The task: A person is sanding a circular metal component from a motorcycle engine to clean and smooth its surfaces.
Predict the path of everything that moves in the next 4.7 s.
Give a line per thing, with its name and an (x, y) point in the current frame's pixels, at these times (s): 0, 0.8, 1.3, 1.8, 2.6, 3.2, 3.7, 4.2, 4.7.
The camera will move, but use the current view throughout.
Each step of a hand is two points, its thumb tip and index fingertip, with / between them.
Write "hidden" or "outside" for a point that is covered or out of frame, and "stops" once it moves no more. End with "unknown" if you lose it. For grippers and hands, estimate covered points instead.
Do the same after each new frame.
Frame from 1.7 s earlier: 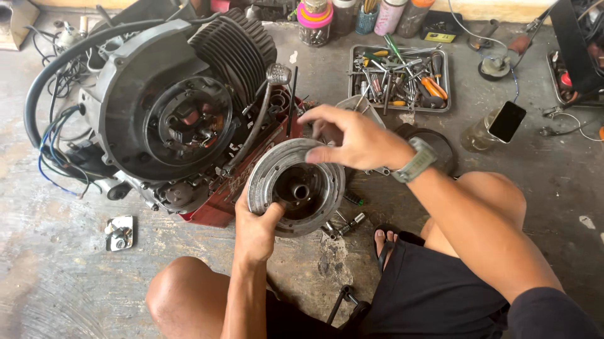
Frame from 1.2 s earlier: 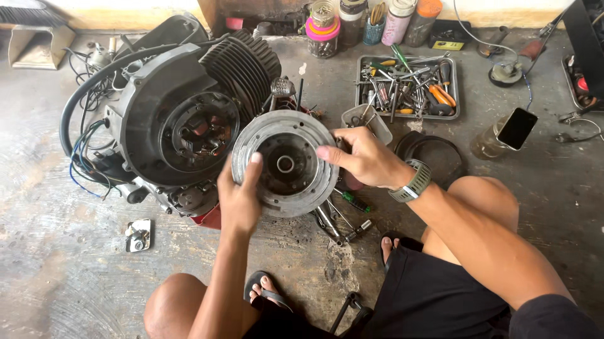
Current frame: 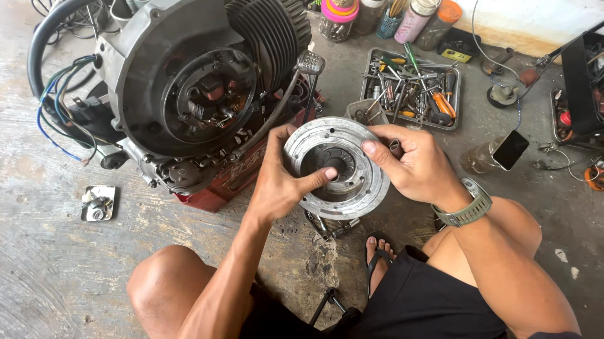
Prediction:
round silver metal flywheel: (336, 169) (324, 160) (317, 161) (320, 154) (305, 149) stops
folded maroon sandpaper: (394, 151) (386, 165) (378, 162) (387, 137) (337, 166) (343, 154) (344, 152) (342, 158) (341, 164)
left hand: (335, 175)/(300, 133) (327, 159)/(285, 124) (320, 159)/(277, 129) (291, 139)/(282, 127) (280, 138)/(267, 123) stops
right hand: (368, 144)/(358, 141) (360, 151)/(353, 116) (349, 186)/(353, 117) (382, 146)/(370, 102) (343, 173)/(337, 170) (348, 155)/(343, 155) (346, 153)/(344, 152) (346, 157)/(344, 159) (342, 165)/(342, 166)

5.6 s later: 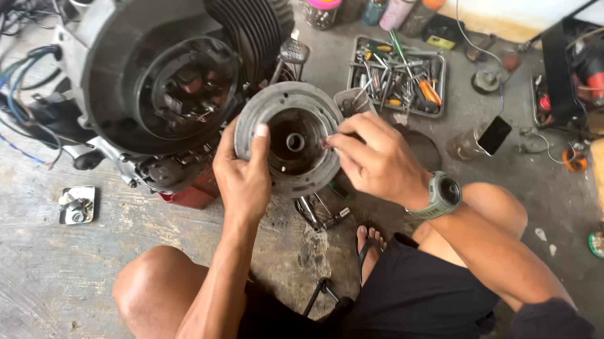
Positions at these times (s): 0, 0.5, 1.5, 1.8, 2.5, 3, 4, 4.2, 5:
folded maroon sandpaper: (329, 144) (331, 153) (353, 125) (356, 121) (355, 127) (360, 124) (356, 134) (376, 113) (387, 117)
right hand: (335, 145)/(332, 143) (340, 155)/(335, 153) (342, 176)/(321, 171) (349, 168)/(327, 159) (351, 179)/(330, 168) (344, 171)/(324, 160) (315, 174)/(350, 100) (355, 115)/(370, 83) (372, 115)/(369, 107)

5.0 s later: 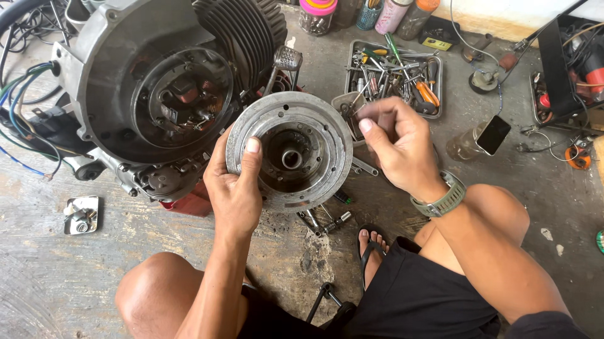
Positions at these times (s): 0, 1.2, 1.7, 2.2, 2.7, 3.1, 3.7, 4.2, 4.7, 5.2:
round silver metal flywheel: (290, 153) (280, 146) (281, 146) (281, 145) (281, 144) (283, 145) (279, 144) (285, 149) stops
folded maroon sandpaper: (379, 123) (345, 162) (338, 165) (353, 167) (344, 165) (346, 171) (359, 161) (350, 157) (324, 168) (332, 159)
left hand: (256, 139)/(249, 121) (249, 137)/(238, 119) (254, 138)/(237, 118) (252, 139)/(236, 119) (249, 140)/(232, 121) (254, 140)/(233, 119) (249, 139)/(232, 119) (263, 145)/(242, 120) (251, 142)/(236, 122) (253, 140)/(243, 123)
right hand: (365, 122)/(361, 114) (340, 161)/(336, 155) (339, 165)/(331, 162) (345, 151)/(339, 142) (337, 145)/(339, 136) (335, 147)/(335, 142) (353, 151)/(347, 147) (340, 155)/(335, 145) (332, 170)/(322, 170) (329, 160)/(324, 162)

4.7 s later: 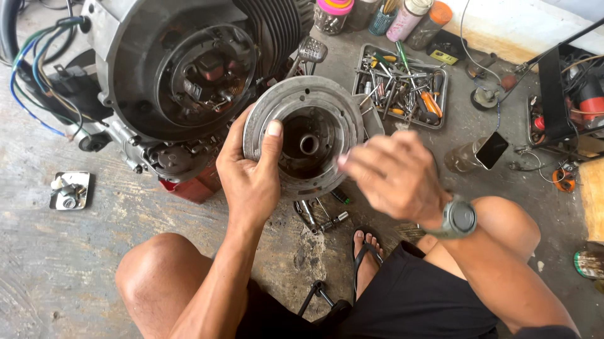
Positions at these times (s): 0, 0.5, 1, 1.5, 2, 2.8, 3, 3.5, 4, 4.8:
folded maroon sandpaper: (345, 161) (355, 153) (347, 151) (344, 150) (349, 145) (353, 155) (356, 141) (364, 150) (352, 157) (373, 168)
left hand: (277, 126)/(263, 105) (279, 125)/(269, 107) (279, 121)/(268, 104) (277, 117)/(264, 103) (274, 117)/(263, 106) (272, 114)/(266, 108) (272, 113)/(266, 107) (277, 117)/(267, 106) (281, 118)/(273, 106) (292, 125)/(280, 100)
right hand: (353, 164)/(344, 163) (351, 153)/(346, 155) (357, 149)/(340, 148) (351, 157)/(335, 159) (356, 162)/(336, 166) (339, 176)/(323, 181) (356, 155)/(342, 161) (354, 162)/(341, 163) (355, 161)/(345, 162) (375, 162)/(345, 134)

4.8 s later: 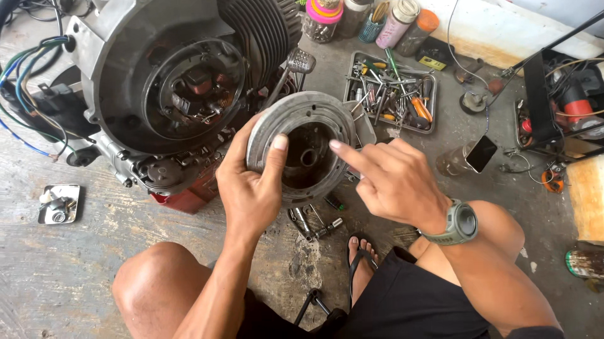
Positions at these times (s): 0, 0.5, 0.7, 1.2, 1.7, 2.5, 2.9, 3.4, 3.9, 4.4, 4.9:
round silver metal flywheel: (302, 149) (313, 154) (315, 154) (302, 152) (295, 147) (299, 145) (296, 151) (298, 150) (310, 161) (313, 152) (315, 153)
folded maroon sandpaper: (363, 177) (354, 179) (336, 216) (356, 179) (365, 159) (380, 125) (365, 131) (369, 132) (396, 139) (389, 166) (384, 159)
left hand: (282, 138)/(269, 113) (304, 152)/(291, 122) (310, 153)/(297, 120) (275, 137)/(263, 114) (266, 129)/(254, 115) (265, 128)/(257, 120) (270, 128)/(262, 124) (271, 127)/(266, 125) (286, 130)/(282, 124) (282, 130)/(279, 114) (283, 136)/(289, 133)
right hand: (365, 171)/(335, 145) (362, 182)/(337, 157) (336, 213)/(314, 197) (364, 182)/(340, 135) (353, 200)/(316, 175) (359, 159)/(341, 162) (359, 163)/(331, 168) (361, 164)/(332, 170) (388, 127)/(378, 127) (393, 137)/(388, 125) (377, 133)/(372, 119)

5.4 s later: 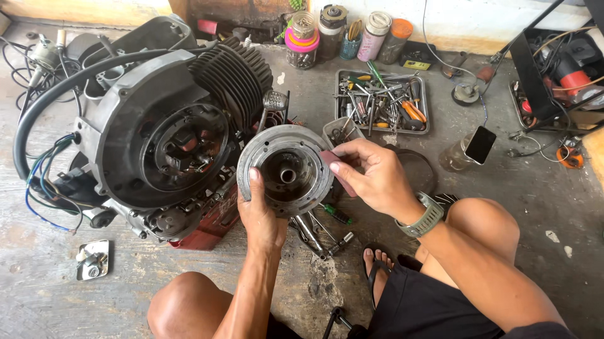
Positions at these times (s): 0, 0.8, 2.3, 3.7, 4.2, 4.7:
folded maroon sandpaper: (341, 173) (335, 166) (345, 191) (350, 185) (352, 190) (348, 165)
left hand: (252, 166)/(255, 160) (253, 166)/(254, 170) (253, 168)/(256, 174) (264, 168)/(266, 173) (257, 171)/(258, 169) (248, 169)/(260, 165)
right hand: (335, 165)/(334, 151) (330, 164)/(331, 156) (335, 168)/(335, 165) (330, 160)/(329, 157) (335, 163)/(332, 163) (325, 186)/(322, 141)

